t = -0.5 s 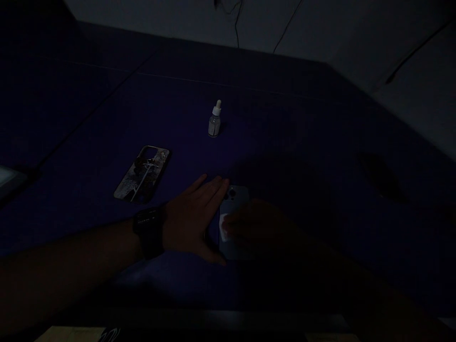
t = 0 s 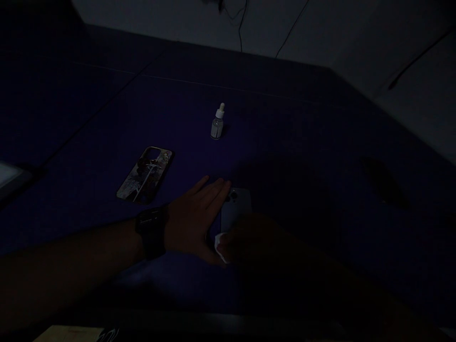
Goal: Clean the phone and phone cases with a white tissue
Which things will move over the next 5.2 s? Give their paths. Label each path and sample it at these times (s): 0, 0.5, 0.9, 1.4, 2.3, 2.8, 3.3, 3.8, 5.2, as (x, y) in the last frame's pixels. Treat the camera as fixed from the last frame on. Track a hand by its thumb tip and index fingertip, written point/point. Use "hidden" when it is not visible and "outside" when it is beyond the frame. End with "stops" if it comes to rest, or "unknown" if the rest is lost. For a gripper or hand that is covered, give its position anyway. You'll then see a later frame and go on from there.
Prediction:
white tissue: (221, 246) (228, 253) (235, 259) (239, 246) (246, 224) (249, 212) (241, 192) (249, 215) (236, 225)

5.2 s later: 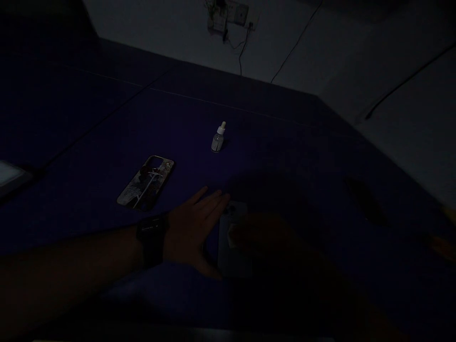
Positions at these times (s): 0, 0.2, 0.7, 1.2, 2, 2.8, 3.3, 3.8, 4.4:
white tissue: (232, 236) (225, 225) (221, 242) (230, 265) (244, 227) (231, 209) (234, 215) (232, 205) (227, 219)
right hand: (238, 238)/(234, 236) (232, 239)/(223, 233) (224, 249)/(219, 246) (238, 271)/(234, 273) (249, 233)/(243, 231) (239, 215)/(229, 215) (241, 219)/(233, 221) (240, 211)/(229, 209) (234, 224)/(226, 225)

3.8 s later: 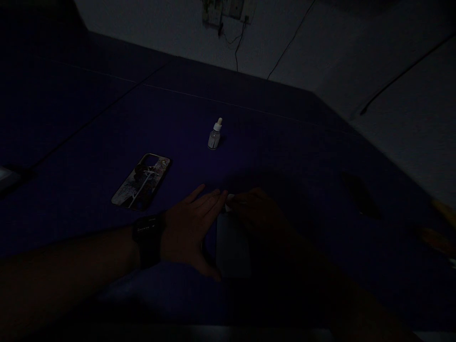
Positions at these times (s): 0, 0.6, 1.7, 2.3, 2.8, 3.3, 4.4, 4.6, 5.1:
blue smartphone: (233, 237) (233, 238) (233, 239) (233, 239) (239, 246) stops
white tissue: (229, 202) (225, 216) (234, 200) (222, 209) (226, 213) (239, 209) (237, 240) (240, 211) (239, 208)
left hand: (222, 286)/(230, 197) (222, 286)/(231, 197) (223, 286)/(230, 198) (222, 286)/(227, 195) (223, 291)/(232, 198) (229, 298)/(232, 204) (226, 297)/(235, 201) (226, 295)/(234, 202) (225, 292)/(234, 203)
right hand: (238, 209)/(226, 207) (232, 221)/(223, 222) (239, 205)/(229, 203) (232, 216)/(216, 209) (238, 217)/(220, 208) (251, 218)/(235, 209) (241, 238)/(235, 240) (243, 223)/(236, 223) (244, 218)/(237, 219)

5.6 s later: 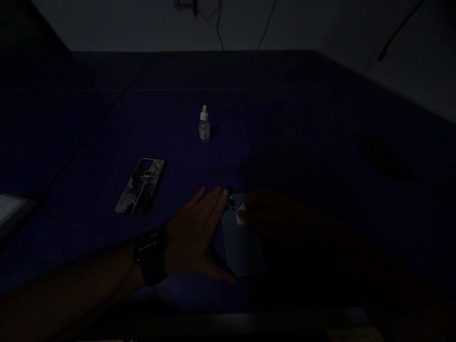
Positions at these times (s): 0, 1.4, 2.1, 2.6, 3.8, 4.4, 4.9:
white tissue: (241, 214) (242, 205) (240, 214) (251, 212) hidden hidden (234, 235)
right hand: (247, 219)/(241, 220) (250, 210)/(241, 211) (243, 219)/(239, 222) (253, 213)/(246, 218) unknown

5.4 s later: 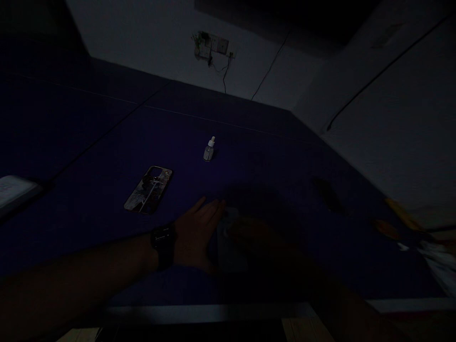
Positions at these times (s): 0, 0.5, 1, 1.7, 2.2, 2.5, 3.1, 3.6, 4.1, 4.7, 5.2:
white tissue: (228, 231) (231, 219) (244, 231) (247, 227) (239, 230) (237, 240) (237, 243) (249, 242) (237, 245) (251, 228) (252, 240)
left hand: (225, 276)/(229, 206) (221, 275)/(229, 206) (207, 247)/(225, 198) (217, 254)/(228, 219) (225, 254)/(229, 224) (225, 256)/(230, 225) (224, 255)/(231, 225) (223, 252)/(228, 225) stops
right hand: (232, 239)/(228, 243) (236, 236)/(229, 239) (248, 242)/(238, 239) (255, 232)/(246, 230) (242, 229)/(237, 235) (243, 241)/(238, 244) (243, 244)/(241, 250) (256, 250)/(247, 253) (249, 252)/(245, 262) (259, 237)/(251, 242) (257, 243)/(251, 249)

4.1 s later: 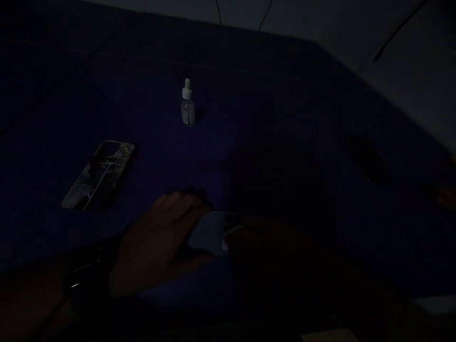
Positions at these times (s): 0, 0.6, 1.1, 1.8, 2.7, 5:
white tissue: (229, 238) (248, 217) (250, 232) (232, 213) (228, 214) (231, 232)
right hand: (245, 250)/(240, 260) (259, 232)/(249, 235) (257, 239)/(248, 243) (240, 221)/(229, 222) (237, 228)/(228, 231) (243, 250)/(229, 255)

